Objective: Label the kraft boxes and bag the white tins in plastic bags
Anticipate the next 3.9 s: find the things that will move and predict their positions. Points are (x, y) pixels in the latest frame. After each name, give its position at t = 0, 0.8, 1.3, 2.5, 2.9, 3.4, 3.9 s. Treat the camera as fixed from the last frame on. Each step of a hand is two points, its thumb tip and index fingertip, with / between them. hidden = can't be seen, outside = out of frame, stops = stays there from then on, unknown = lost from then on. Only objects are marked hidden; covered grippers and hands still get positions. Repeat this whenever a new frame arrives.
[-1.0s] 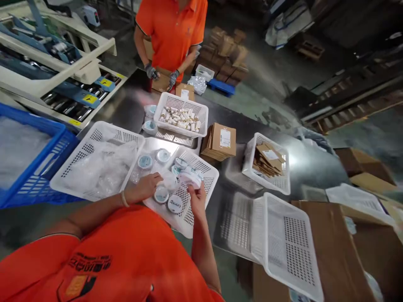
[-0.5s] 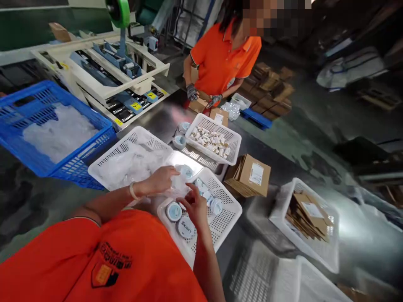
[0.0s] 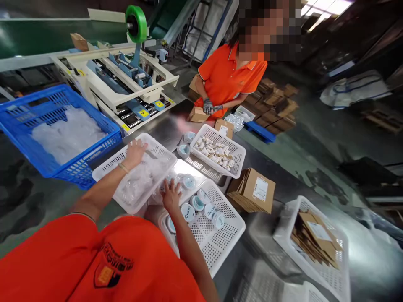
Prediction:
white round tin with dark lettering: (188, 241) (188, 241) (188, 241) (198, 188) (175, 184) hidden hidden
clear plastic bag: (142, 166) (181, 200) (199, 204) (191, 185) (168, 188) (165, 194) hidden
clear plastic bag: hidden hidden hidden hidden hidden (157, 154) (181, 189)
left hand: (148, 152)/(150, 154) (196, 181)/(185, 181) (189, 203)/(189, 208) (181, 183)/(199, 179) (172, 179)/(166, 180) (162, 147)/(154, 148) (183, 182)/(180, 177)
right hand: (163, 193)/(165, 180) (193, 193)/(189, 201) unknown

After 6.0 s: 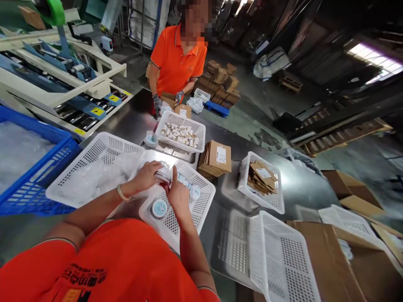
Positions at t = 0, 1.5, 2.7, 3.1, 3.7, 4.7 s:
white round tin with blue label: (164, 174) (150, 117) (149, 121) stops
bagged white tin: hidden (147, 171) (155, 153) (155, 155) (149, 157) hidden
bagged white tin: hidden (160, 175) (165, 153) (164, 155) hidden hidden
clear plastic bag: (162, 175) (149, 119) stops
clear plastic bag: hidden hidden hidden hidden (124, 164) (155, 183)
left hand: (153, 176)/(165, 169) (156, 120)/(155, 120) (160, 153)/(152, 154) (157, 161)/(151, 157) (124, 153)/(122, 151) (151, 182)/(154, 186)
right hand: (162, 183)/(172, 170) (149, 192)/(154, 174) (162, 156)/(167, 148) (157, 155)/(164, 147) (160, 147)/(165, 141) (173, 181)/(178, 183)

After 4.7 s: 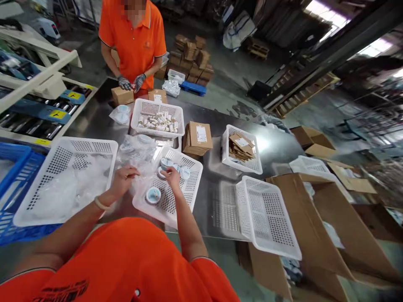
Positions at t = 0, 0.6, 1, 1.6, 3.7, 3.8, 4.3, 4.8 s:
white round tin with blue label: (153, 195) (153, 195) (153, 195) (153, 195) (138, 180) (140, 178) (135, 165) (128, 174)
white round tin with blue label: (164, 172) (149, 175) (139, 165) (139, 165) hidden hidden hidden hidden
clear plastic bag: (142, 178) (147, 176) (141, 153) (129, 162) hidden hidden hidden hidden
clear plastic bag: hidden hidden hidden (93, 167) (139, 176) (139, 175) (132, 165) (125, 174)
clear plastic bag: hidden hidden hidden hidden hidden hidden (78, 181) (91, 160)
left hand: (134, 178)/(138, 181) (137, 183)/(147, 174) (130, 151)/(140, 145) (92, 154)/(88, 153) (130, 184)/(138, 179) (129, 180)/(137, 175) (79, 163)/(73, 165) (83, 152)/(81, 158)
right hand: (159, 171)/(165, 172) (149, 178)/(150, 175) (144, 157)/(144, 150) (137, 159)/(135, 150) (140, 185)/(141, 178) (140, 185)/(141, 174) (134, 181)/(126, 170) (118, 167)/(122, 156)

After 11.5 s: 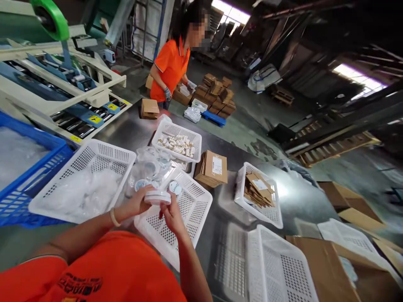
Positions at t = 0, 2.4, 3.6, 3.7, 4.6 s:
white round tin with blue label: (175, 188) hidden (166, 187) (155, 194) (148, 168)
clear plastic bag: hidden (154, 188) (154, 191) (154, 191) (147, 166)
left hand: (149, 202)/(155, 200) (153, 170)/(147, 167) unknown
right hand: (164, 200)/(165, 196) (174, 193)/(164, 186) (164, 194)/(165, 191) (160, 196)/(161, 192) (156, 196)/(158, 193)

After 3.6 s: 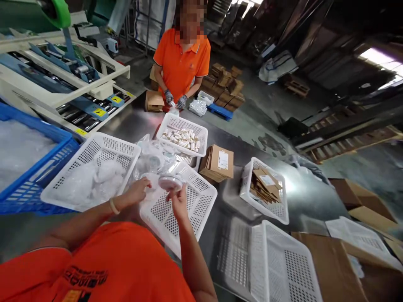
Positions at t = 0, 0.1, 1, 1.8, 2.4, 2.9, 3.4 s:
white round tin with blue label: (171, 182) (160, 188) (152, 162) hidden hidden hidden hidden
clear plastic bag: (158, 185) (158, 185) (151, 161) hidden hidden hidden hidden
clear plastic bag: hidden hidden hidden (143, 170) (164, 187) (149, 159) (154, 177)
right hand: (169, 189)/(170, 186) (164, 190)/(165, 187) (161, 191)/(162, 187) (155, 178)/(158, 171) (174, 183)/(176, 190) (175, 180)/(178, 182) unknown

